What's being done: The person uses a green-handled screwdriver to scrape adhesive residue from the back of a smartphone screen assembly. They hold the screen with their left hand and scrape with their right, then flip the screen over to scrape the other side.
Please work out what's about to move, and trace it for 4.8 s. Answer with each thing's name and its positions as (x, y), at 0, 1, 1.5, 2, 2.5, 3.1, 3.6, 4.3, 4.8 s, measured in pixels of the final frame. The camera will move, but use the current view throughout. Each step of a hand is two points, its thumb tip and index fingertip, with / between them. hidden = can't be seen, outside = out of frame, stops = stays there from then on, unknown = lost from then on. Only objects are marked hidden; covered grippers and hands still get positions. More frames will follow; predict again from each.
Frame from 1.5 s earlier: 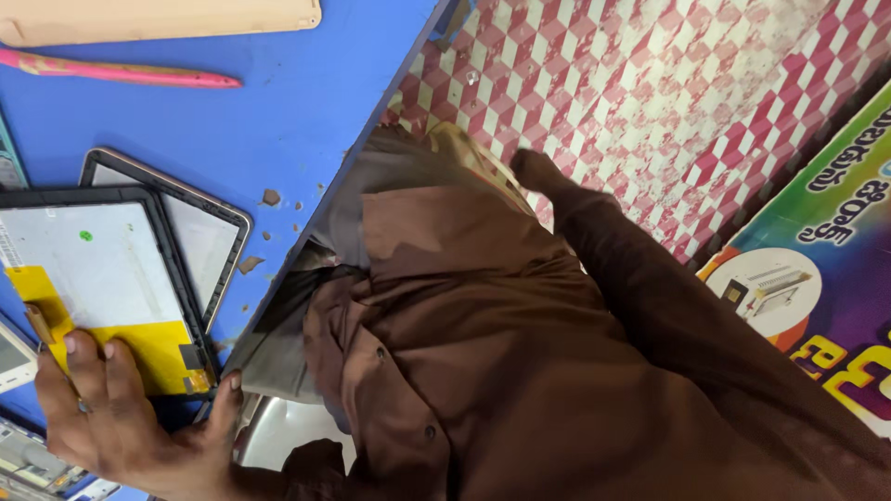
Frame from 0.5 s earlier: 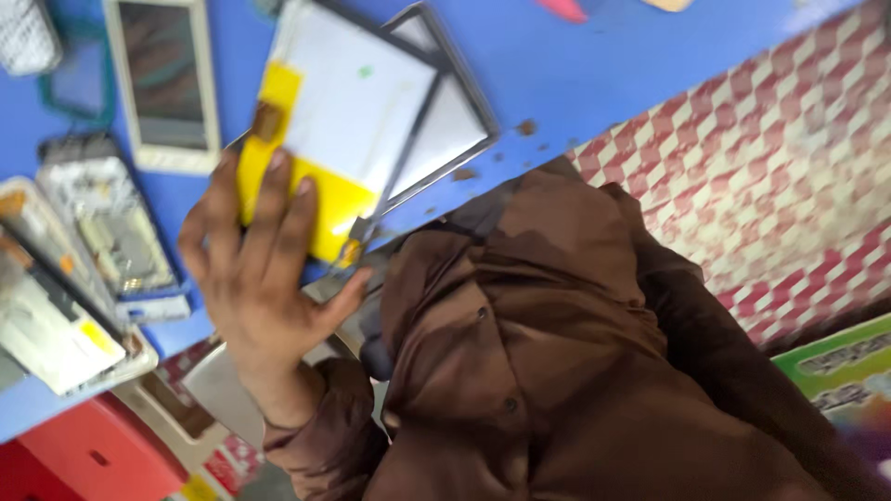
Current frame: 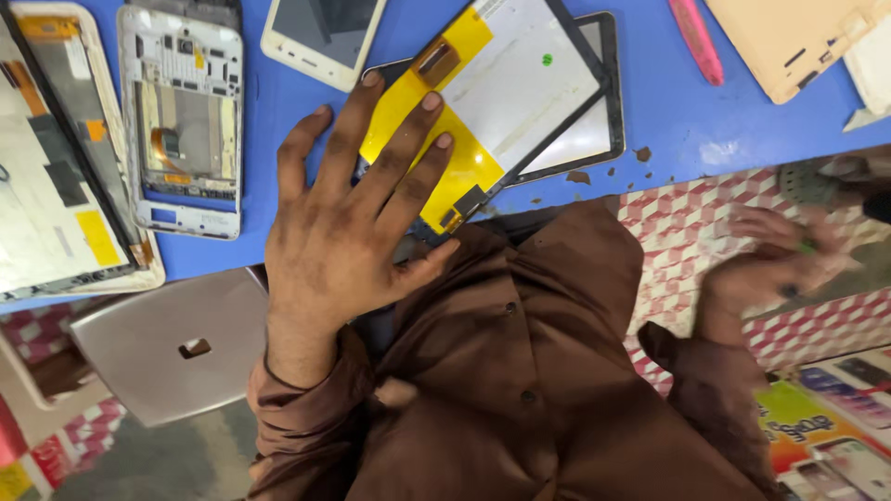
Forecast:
green-handled screwdriver: (805, 246) (704, 91) (754, 81) (707, 142) (699, 147) (689, 147) (677, 159) (698, 141) (691, 136)
screen assembly with yellow tape: (476, 122) (475, 105) (479, 107) (479, 106) (480, 101) (481, 97) (477, 96) (476, 101) (475, 103)
left hand: (452, 236)/(438, 141) (462, 236)/(436, 140) (472, 236)/(432, 138) (472, 224)/(432, 128) (472, 209)/(436, 127) (463, 198)/(437, 129) (460, 203)/(438, 132) (458, 203)/(435, 135) (458, 213)/(434, 133)
right hand: (796, 285)/(785, 203) (652, 76)/(656, 70) (701, 94)/(691, 63) (637, 128)/(654, 115) (636, 138)/(651, 119) (624, 140)/(645, 114) (611, 144)/(636, 116) (639, 133)/(651, 113) (632, 116)/(651, 111)

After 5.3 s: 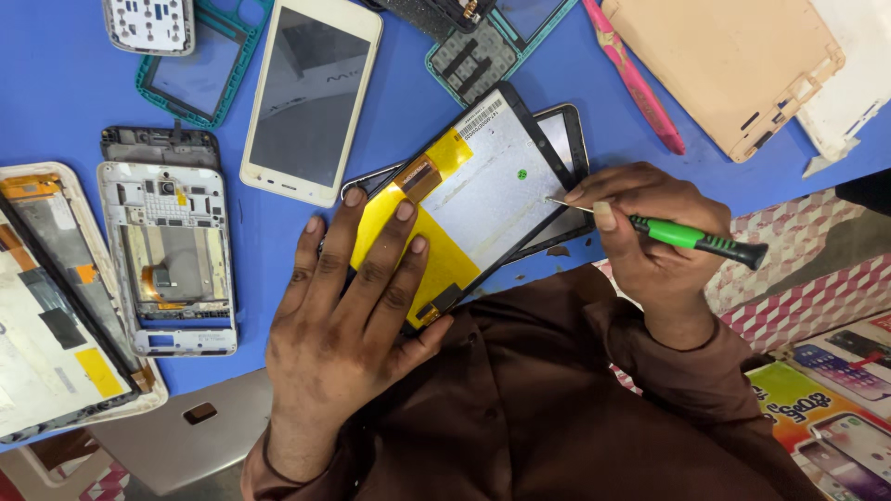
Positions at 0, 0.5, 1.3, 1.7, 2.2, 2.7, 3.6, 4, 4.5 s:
right hand: (599, 207)/(617, 209) (610, 202)/(624, 194) (589, 204)/(608, 208) (597, 207)/(605, 204) (596, 202)/(608, 208) (600, 210)/(604, 203) stops

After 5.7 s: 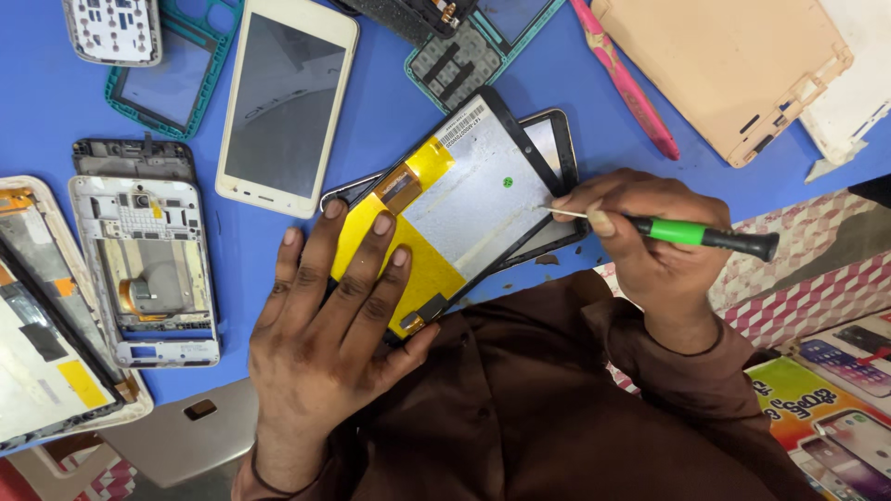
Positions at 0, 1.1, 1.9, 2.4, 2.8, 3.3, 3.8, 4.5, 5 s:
green-handled screwdriver: (661, 230) (653, 229) (658, 218) (655, 227) (652, 228) (657, 233) (663, 228) (653, 239) (680, 218)
right hand: (588, 208)/(591, 217) (581, 209)/(587, 211) (588, 215)/(586, 204) (581, 210)/(582, 211) (579, 204)/(583, 210) (585, 206)/(590, 213) (595, 206)/(597, 213) (571, 221)/(580, 214) (608, 205)/(613, 220)

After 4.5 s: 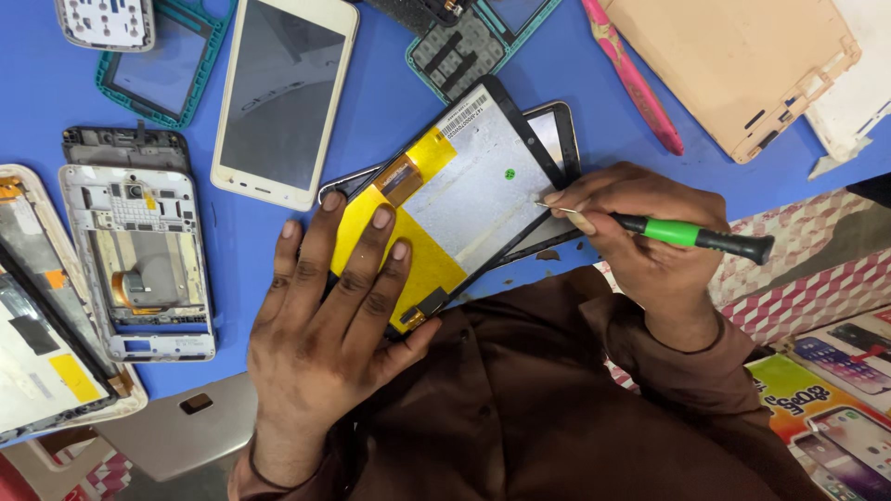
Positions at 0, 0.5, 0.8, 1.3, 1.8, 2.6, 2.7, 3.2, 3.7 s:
green-handled screwdriver: (657, 230) (685, 208) (671, 213) (662, 215) (693, 195) (674, 203) (710, 191) (657, 217) (722, 190)
right hand: (574, 211)/(583, 205) (612, 195)/(617, 210) (598, 194)/(606, 196) (586, 203)/(586, 204) (625, 186)/(627, 186) (597, 196)/(606, 208) (636, 177)/(639, 202) (582, 222)/(588, 210) (664, 203)/(648, 211)

